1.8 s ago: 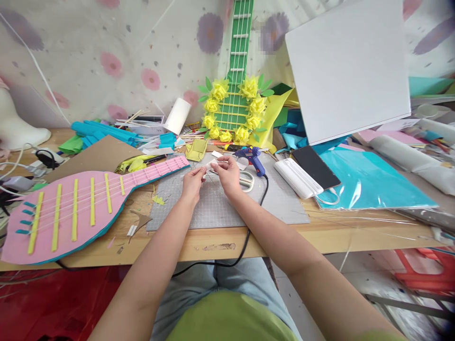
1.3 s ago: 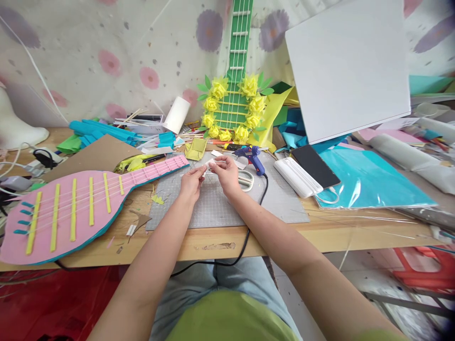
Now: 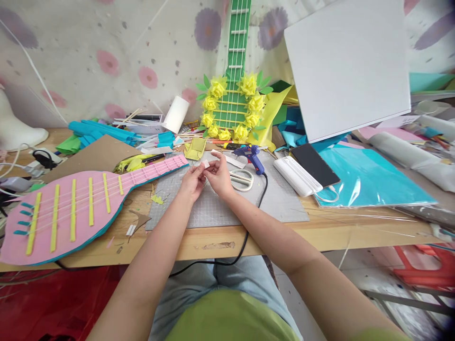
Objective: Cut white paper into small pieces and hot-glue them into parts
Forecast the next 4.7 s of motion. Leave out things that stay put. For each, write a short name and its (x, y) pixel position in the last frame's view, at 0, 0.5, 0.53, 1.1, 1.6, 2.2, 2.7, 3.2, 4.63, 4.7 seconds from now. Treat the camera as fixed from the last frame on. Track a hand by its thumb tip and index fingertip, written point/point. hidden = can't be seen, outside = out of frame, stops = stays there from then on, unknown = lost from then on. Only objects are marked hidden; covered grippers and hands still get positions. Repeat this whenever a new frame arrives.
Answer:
small white paper piece: (207, 164) (205, 170) (205, 169) (205, 169) (205, 167) (205, 163) (205, 165) (192, 163) (195, 165) (196, 165)
white-handled scissors: (237, 177) (237, 177) (237, 177) (237, 177) (237, 177) (237, 177) (237, 177) (228, 174) stops
left hand: (204, 162)/(202, 167) (206, 165)/(204, 165) (206, 165)/(204, 165) (205, 164)/(203, 167) (205, 164)/(202, 165) (200, 161)/(202, 165) (205, 165)/(204, 167) (191, 163)/(189, 166) (195, 164)/(194, 167) (196, 164)/(195, 168)
right hand: (203, 171)/(211, 154) (206, 166)/(213, 158) (207, 165)/(214, 158) (207, 165)/(214, 159) (206, 165)/(212, 159) (204, 169)/(213, 162) (203, 170)/(210, 165) (230, 175)/(233, 171) (229, 179)/(236, 171) (229, 181)/(235, 172)

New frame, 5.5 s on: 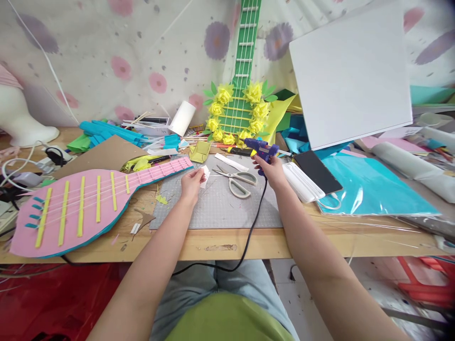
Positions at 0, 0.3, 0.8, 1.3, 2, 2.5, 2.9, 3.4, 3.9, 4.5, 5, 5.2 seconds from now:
blue hot glue gun: (263, 151) (237, 168) (234, 169) (234, 169) (234, 168) (235, 167) (234, 167) (234, 168) (235, 169) (257, 160) (260, 163) (260, 163)
right hand: (253, 158)/(253, 159) (231, 174)/(234, 180) (228, 176)/(229, 175) (228, 175)/(228, 173) (228, 174)/(228, 171) (228, 173)/(229, 172) (227, 173)/(228, 171) (226, 175)/(227, 172) (229, 174)/(230, 169) (250, 164)/(260, 164) (210, 184)/(213, 179) (211, 183)/(212, 182)

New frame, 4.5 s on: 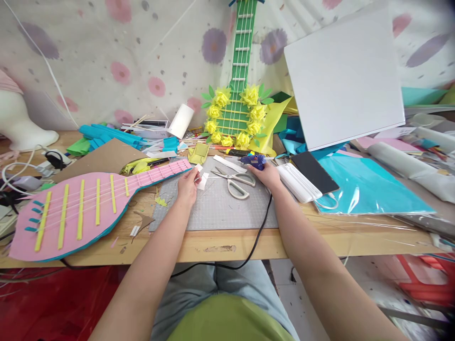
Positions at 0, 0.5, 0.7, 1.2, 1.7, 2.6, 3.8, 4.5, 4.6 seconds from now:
small white paper piece: (199, 169) (201, 171) (204, 172) (205, 174) (206, 172) stops
left hand: (198, 167)/(197, 170) (202, 168)/(199, 172) (204, 169)/(202, 171) (205, 169)/(203, 170) (206, 169)/(205, 170) stops
right hand: (248, 165)/(258, 165) (208, 186)/(211, 180) (210, 184)/(211, 184) (212, 182)/(212, 186) (213, 182)/(213, 187) (213, 183)/(214, 189) (214, 180)/(215, 187) stops

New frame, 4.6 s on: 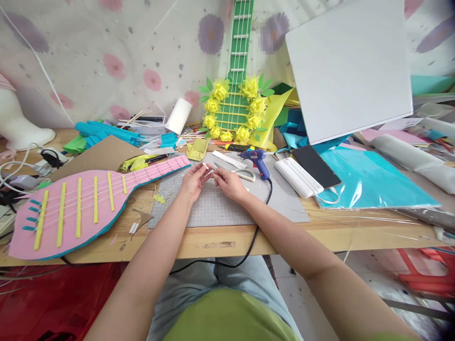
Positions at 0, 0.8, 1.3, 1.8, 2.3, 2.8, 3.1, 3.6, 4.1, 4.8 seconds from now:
left hand: (207, 166)/(205, 164) (207, 167)/(205, 166) (206, 166)/(204, 165) (208, 171)/(209, 161) (197, 161)/(196, 174) (207, 167)/(199, 167) (198, 162)/(198, 170) (207, 167)/(201, 165) (207, 170)/(205, 167) (207, 170)/(203, 172)

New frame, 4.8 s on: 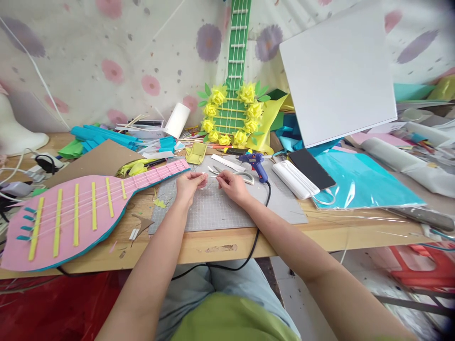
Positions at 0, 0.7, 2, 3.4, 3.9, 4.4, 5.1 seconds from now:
left hand: (207, 173)/(203, 175) (208, 175)/(202, 174) (196, 163)/(193, 171) (208, 169)/(199, 166) (205, 167)/(191, 164) (204, 166)/(199, 174) (200, 176)/(206, 171)

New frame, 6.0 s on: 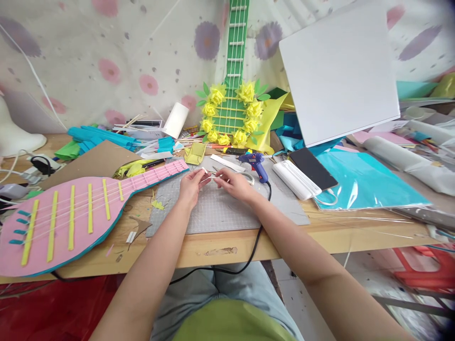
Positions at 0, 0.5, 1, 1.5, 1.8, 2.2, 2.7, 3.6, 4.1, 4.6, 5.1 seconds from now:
blue hot glue gun: (256, 162) (254, 161) (249, 162) (237, 168) stops
right hand: (217, 178)/(218, 178) (249, 168)/(257, 166) (243, 169)/(242, 176) (232, 175)/(237, 183) (232, 175)/(237, 183) (231, 176)/(237, 183) (232, 175)/(236, 182) stops

